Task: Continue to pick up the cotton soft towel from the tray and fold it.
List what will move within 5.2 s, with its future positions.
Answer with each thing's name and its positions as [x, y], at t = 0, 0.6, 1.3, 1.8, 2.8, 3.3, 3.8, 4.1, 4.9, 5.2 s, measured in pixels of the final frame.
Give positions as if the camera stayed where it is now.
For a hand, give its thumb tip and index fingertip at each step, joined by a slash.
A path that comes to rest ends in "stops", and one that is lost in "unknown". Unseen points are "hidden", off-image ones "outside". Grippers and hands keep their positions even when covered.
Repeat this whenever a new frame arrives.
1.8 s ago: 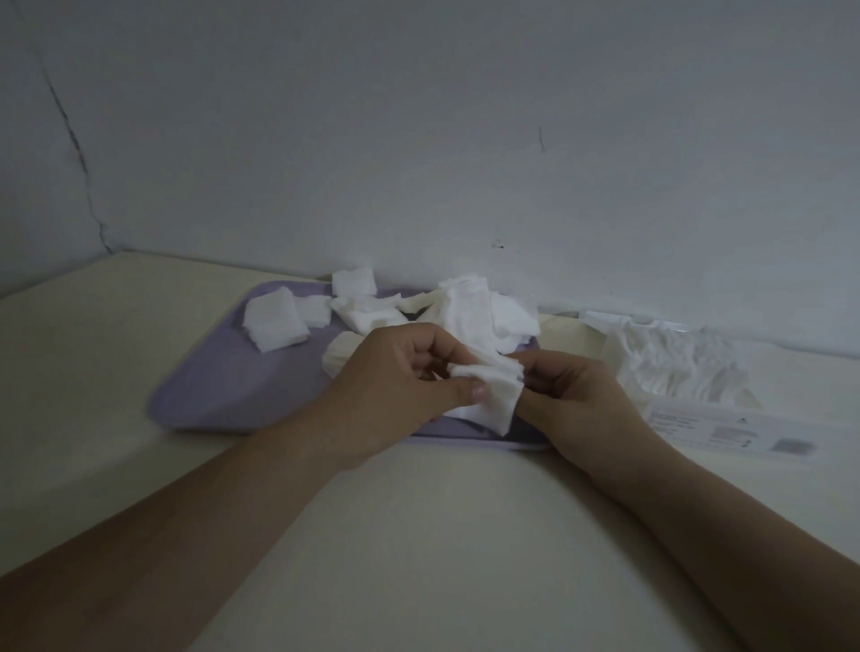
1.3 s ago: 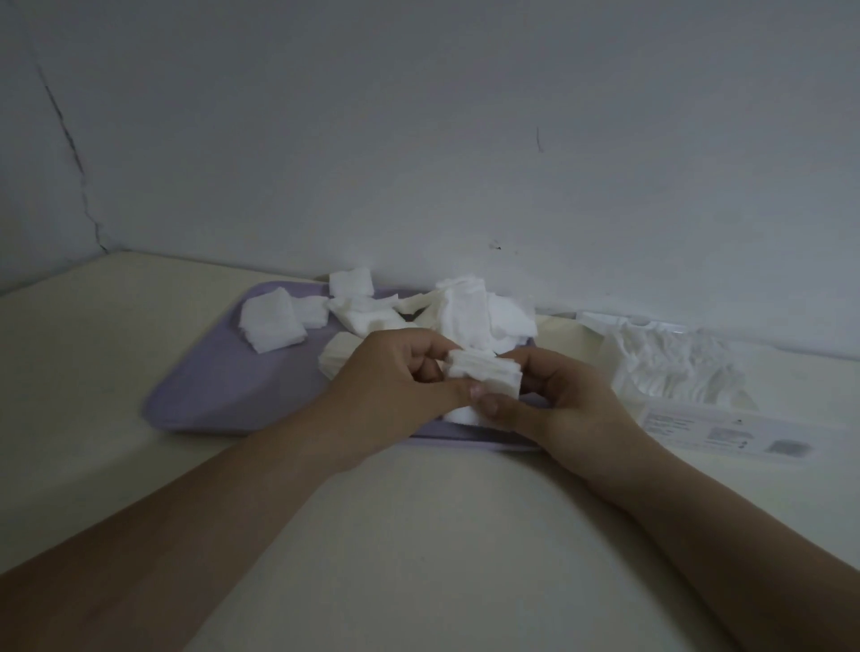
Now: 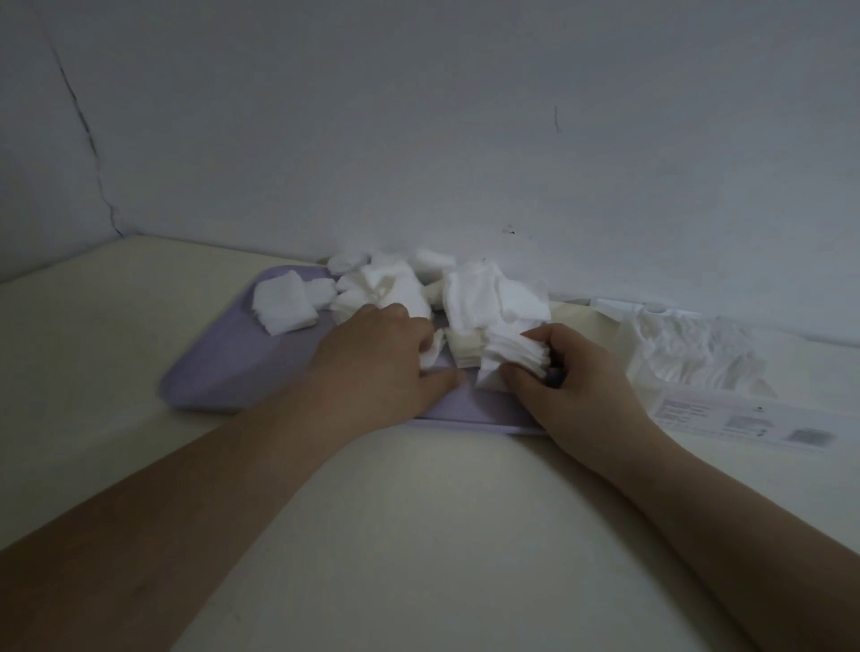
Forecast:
stack of white cotton towels: [512, 354] [522, 354] [499, 354] [508, 362] [515, 360] [522, 354] [525, 340] [521, 340] [521, 351] [499, 347]
white cotton towel: [430, 350] [474, 331] [487, 385] hidden hidden hidden hidden hidden hidden hidden
white cotton towel: hidden hidden hidden [409, 316] [422, 315] [466, 339] [489, 366] [494, 367] [481, 355] [485, 384]
left hand: [463, 368]/[424, 351] [475, 329]/[463, 313] [486, 391]/[468, 371] [432, 326]/[423, 312] [436, 327]/[429, 305] [462, 351]/[465, 324] [466, 375]/[472, 356] [480, 377]/[472, 360] [455, 365]/[448, 348] [466, 388]/[482, 370]
right hand: [511, 368]/[514, 356] [514, 361]/[519, 351] [500, 367]/[483, 356] [506, 354]/[509, 349] [516, 352]/[518, 350] [514, 348]/[516, 342] [509, 366]/[512, 345] [512, 355]/[500, 338] [539, 331]/[513, 332] [516, 347]/[503, 342]

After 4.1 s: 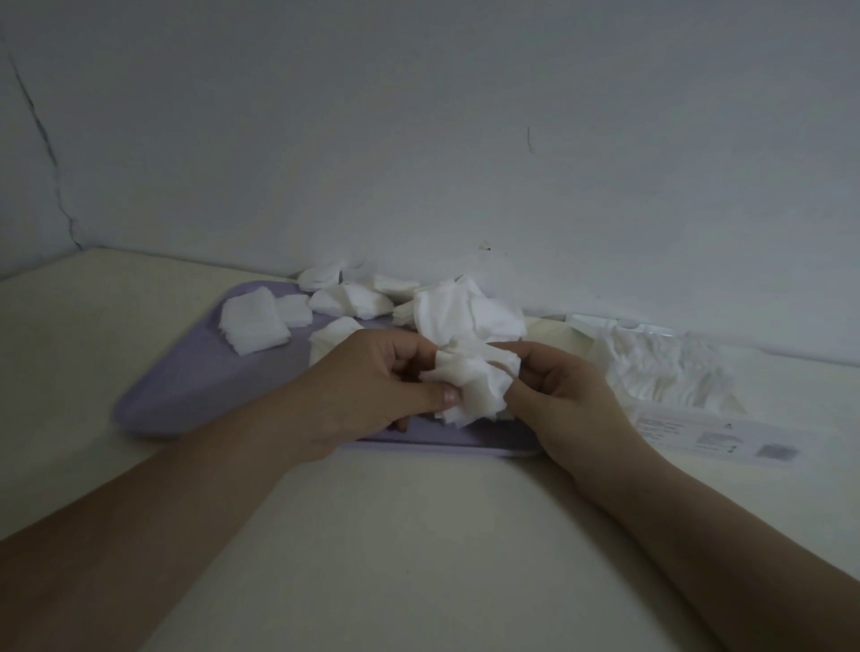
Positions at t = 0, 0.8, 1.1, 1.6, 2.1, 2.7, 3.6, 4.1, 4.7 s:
stack of white cotton towels: [497, 359] [497, 370] [476, 366] [471, 378] [466, 373] [470, 379] [463, 360] [454, 356] [444, 367]
white cotton towel: [470, 386] [457, 375] [461, 404] hidden hidden hidden hidden hidden hidden
white cotton towel: hidden hidden hidden [338, 339] [338, 339] [380, 348] [420, 393] [425, 389] hidden
left hand: [456, 397]/[448, 379] [430, 385]/[422, 368] [442, 408]/[457, 390] [455, 408]/[447, 352] [470, 409]/[465, 375] [363, 341]/[357, 327] [413, 393]/[420, 381] [423, 375]/[419, 368] [447, 380]/[446, 346]
right hand: [488, 374]/[476, 356] [515, 349]/[490, 350] [492, 365]/[479, 361] [481, 398]/[477, 363] [478, 417]/[470, 317] [451, 403]/[472, 339] [446, 391]/[456, 335] [458, 368]/[457, 337] [450, 380]/[452, 332]

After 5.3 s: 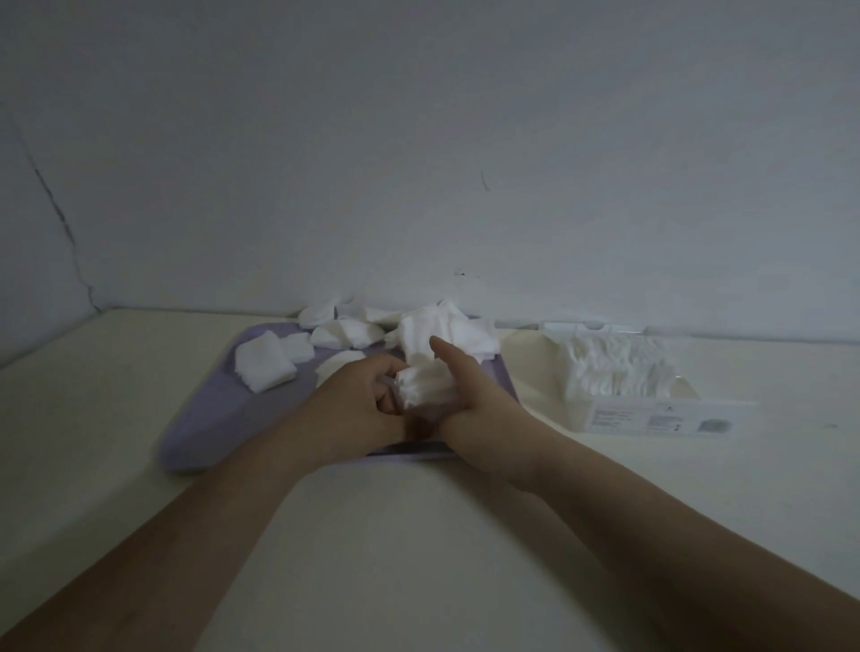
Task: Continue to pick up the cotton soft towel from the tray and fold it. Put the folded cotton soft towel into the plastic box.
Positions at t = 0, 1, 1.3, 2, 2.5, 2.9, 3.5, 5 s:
stack of white cotton towels: [426, 387] [670, 310] [743, 317] [692, 344] [682, 353] hidden hidden hidden
left hand: [436, 429]/[424, 392] [650, 307]/[652, 315] [685, 362]/[702, 346] [663, 365]/[675, 367] [659, 362]/[666, 365] [646, 353]/[654, 349] [360, 382]/[363, 365] [341, 343]/[356, 334]
right hand: [446, 430]/[436, 342] [680, 310]/[671, 317] [733, 316]/[753, 328] [686, 347]/[717, 339] [702, 358]/[701, 355] [687, 349]/[678, 336] [456, 382]/[453, 341] [396, 354]/[388, 352]

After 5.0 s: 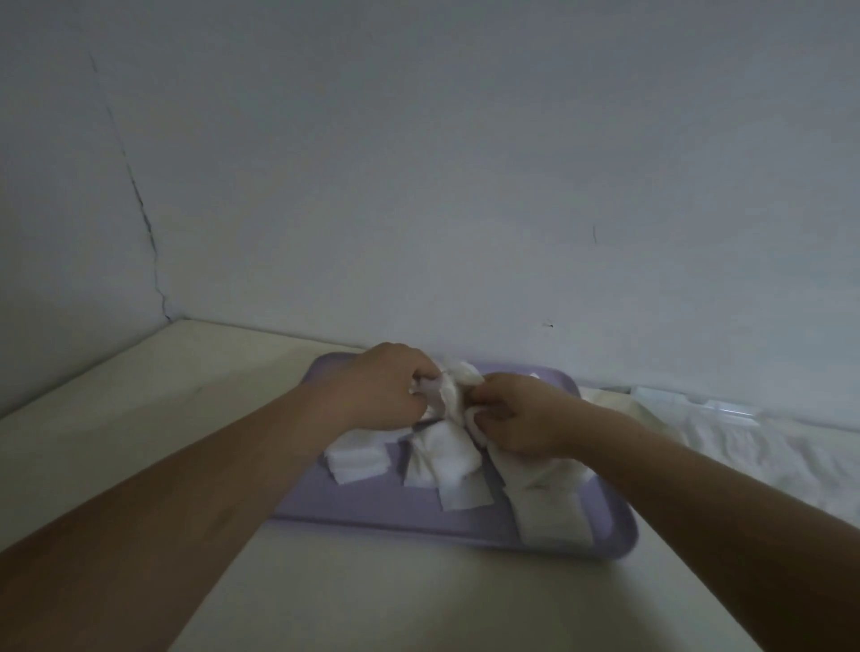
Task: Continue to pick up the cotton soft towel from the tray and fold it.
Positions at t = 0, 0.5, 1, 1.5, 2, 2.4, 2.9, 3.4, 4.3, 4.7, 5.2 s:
stack of white cotton towels: [464, 390] [567, 432] [551, 479] [574, 457] [562, 457] [559, 463] [555, 473] [580, 454] [584, 455] [596, 447] [586, 450]
white cotton towel: [427, 391] [484, 416] [484, 474] [535, 470] [539, 472] [541, 483] hidden hidden hidden hidden hidden
white cotton towel: hidden hidden hidden hidden hidden hidden hidden [462, 470] [520, 490] [537, 477] [519, 452]
left hand: [426, 397]/[436, 384] [500, 438]/[475, 376] [492, 482]/[482, 451] [547, 495]/[537, 427] [528, 474]/[524, 420] [535, 482]/[525, 426] [505, 456]/[504, 414] [477, 470]/[473, 459] [523, 504]/[530, 481] [520, 466]/[526, 473] [519, 462]/[518, 447]
right hand: [481, 414]/[468, 408] [567, 441]/[594, 412] [549, 489]/[550, 463] [561, 473]/[558, 468] [560, 467]/[540, 454] [562, 470]/[543, 467] [561, 470]/[563, 471] [587, 456]/[588, 453] [589, 454]/[594, 452] [600, 452]/[609, 450] [590, 455]/[591, 449]

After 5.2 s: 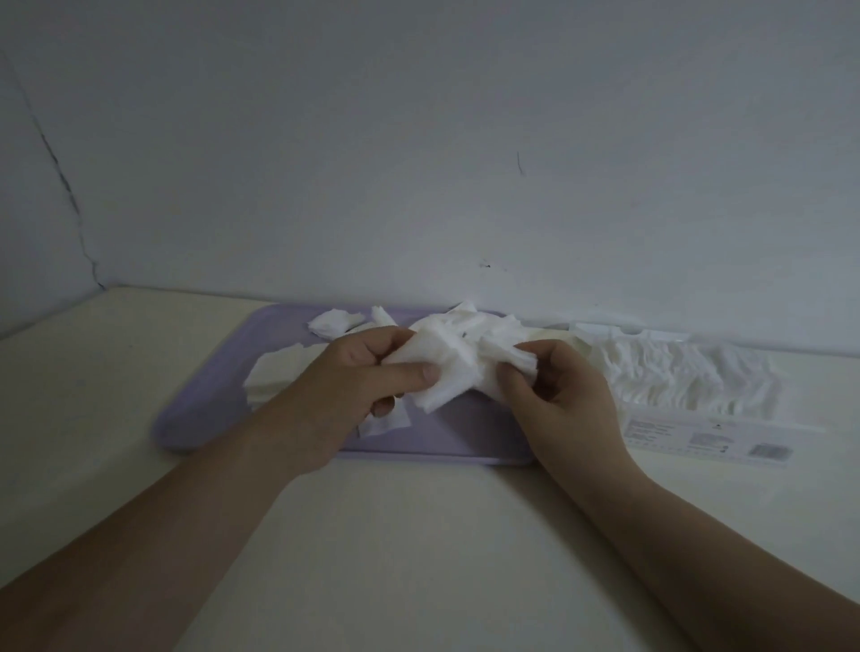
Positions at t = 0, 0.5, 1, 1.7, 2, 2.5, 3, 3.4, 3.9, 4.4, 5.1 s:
stack of white cotton towels: [504, 363] [468, 385] [463, 399] [465, 380] [460, 382] [477, 386] [475, 395] [480, 392] [498, 388] [486, 383] [459, 393]
white cotton towel: [434, 366] [456, 413] hidden hidden hidden hidden hidden hidden hidden hidden hidden
white cotton towel: hidden hidden hidden hidden hidden [403, 389] [401, 391] [400, 376] [451, 391] [467, 416] hidden
left hand: [434, 374]/[434, 362] [450, 430]/[446, 401] [452, 429]/[450, 360] [459, 395]/[454, 385] [437, 403]/[453, 377] [391, 382]/[391, 366] [410, 415]/[408, 374] [400, 373]/[377, 391] [443, 397]/[448, 373] [451, 416]/[452, 397] [454, 413]/[453, 384]
right hand: [508, 369]/[507, 361] [485, 394]/[463, 386] [475, 423]/[462, 385] [472, 400]/[479, 338] [471, 395]/[478, 386] [488, 403]/[479, 350] [484, 393]/[483, 363] [478, 404]/[485, 378] [473, 399]/[478, 371] [482, 406]/[475, 372] [482, 430]/[455, 364]

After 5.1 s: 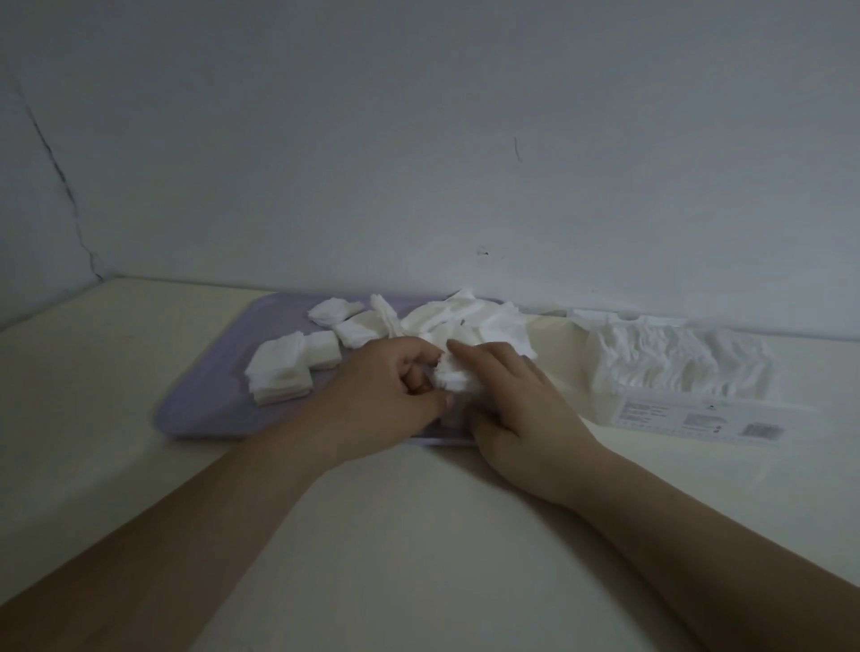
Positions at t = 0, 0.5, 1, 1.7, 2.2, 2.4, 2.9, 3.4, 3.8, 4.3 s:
stack of white cotton towels: [458, 378] [471, 381] [472, 382] [476, 367] [469, 377] [473, 379] [473, 381] [466, 372] [463, 384] [461, 375]
white cotton towel: hidden [393, 391] [393, 379] [455, 395] [446, 385] [444, 366] [439, 371] [454, 406] hidden hidden
left hand: [453, 397]/[452, 369] [372, 380]/[379, 382] [375, 381]/[389, 364] [436, 372]/[436, 371] [434, 368]/[424, 364] [440, 347]/[418, 359] [427, 355]/[426, 358] [458, 402]/[440, 387] [453, 402]/[427, 365] [466, 412]/[453, 375]
right hand: [481, 414]/[454, 350] [472, 389]/[473, 345] [471, 388]/[473, 346] [470, 396]/[476, 359] [456, 396]/[463, 353] [470, 381]/[474, 349] [470, 381]/[468, 342] [474, 394]/[468, 351] [455, 414]/[465, 342] [475, 412]/[470, 320]

